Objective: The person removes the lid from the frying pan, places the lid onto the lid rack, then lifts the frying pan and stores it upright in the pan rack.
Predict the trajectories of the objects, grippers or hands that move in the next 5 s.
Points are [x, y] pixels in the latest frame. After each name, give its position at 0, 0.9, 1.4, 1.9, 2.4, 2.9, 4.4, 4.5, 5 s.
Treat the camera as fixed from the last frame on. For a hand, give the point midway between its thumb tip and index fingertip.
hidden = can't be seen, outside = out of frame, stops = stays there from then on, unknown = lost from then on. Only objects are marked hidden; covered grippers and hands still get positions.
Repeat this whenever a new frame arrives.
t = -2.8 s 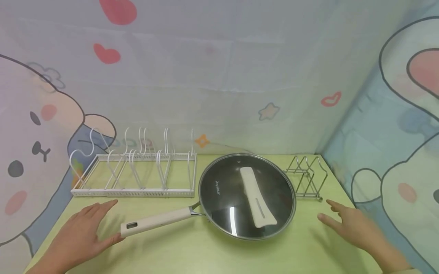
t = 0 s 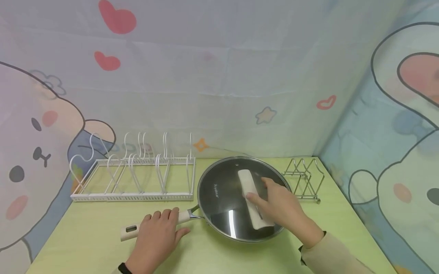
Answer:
right hand: [252, 183] [241, 185] [241, 187] [241, 189] [243, 189] [246, 189] [248, 186] stops

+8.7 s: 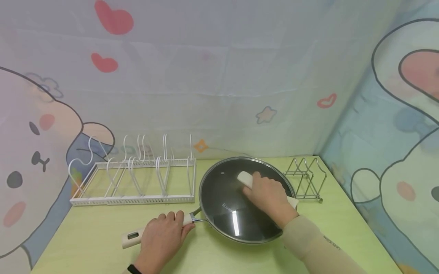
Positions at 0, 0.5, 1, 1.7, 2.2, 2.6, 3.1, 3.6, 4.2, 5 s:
glass lid with cream handle: [248, 199] [248, 199] [248, 199] [247, 197] [243, 196] [243, 194] [247, 191] [257, 184] [267, 178] [279, 176]
right hand: [248, 184] [248, 184] [248, 183] [250, 181] [249, 180] [250, 179] [254, 177] [260, 177] [265, 174] [275, 177]

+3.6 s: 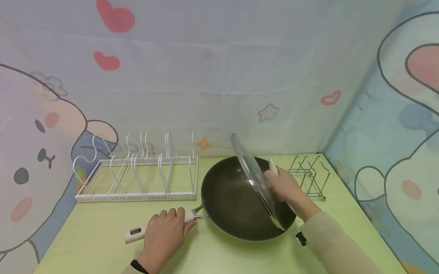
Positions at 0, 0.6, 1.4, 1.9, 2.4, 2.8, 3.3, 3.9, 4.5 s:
glass lid with cream handle: [259, 182] [269, 176] [281, 174] [281, 177] [280, 180] [278, 183] [277, 184] [271, 185] [271, 186]
right hand: [262, 175] [267, 172] [277, 175] [277, 179] [275, 183] [273, 183] [271, 184] [266, 185] [264, 185]

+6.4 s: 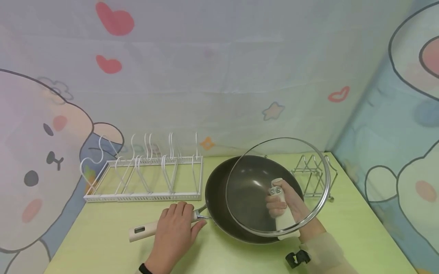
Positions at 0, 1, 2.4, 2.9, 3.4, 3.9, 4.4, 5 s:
glass lid with cream handle: [278, 187] [272, 185] [286, 176] [292, 175] [299, 173] [307, 172] [314, 172] [324, 172]
left hand: [198, 213] [204, 213] [214, 213] [215, 214] [217, 215] [219, 217] [221, 218] [226, 219]
right hand: [269, 184] [264, 183] [272, 172] [277, 170] [282, 169] [289, 168] [295, 169] [304, 168]

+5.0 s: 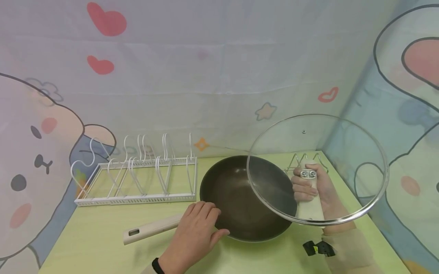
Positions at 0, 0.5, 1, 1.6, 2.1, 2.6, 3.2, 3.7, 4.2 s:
glass lid with cream handle: [316, 170] [324, 170] [330, 171] [338, 168] [346, 162] [355, 156] [366, 148] [371, 146] [370, 144]
left hand: [221, 218] [225, 218] [231, 219] [254, 213] [273, 203] [284, 200] [286, 194] [291, 195] [295, 186]
right hand: [296, 167] [303, 168] [307, 169] [315, 166] [323, 162] [333, 160] [341, 154] [346, 153] [348, 152]

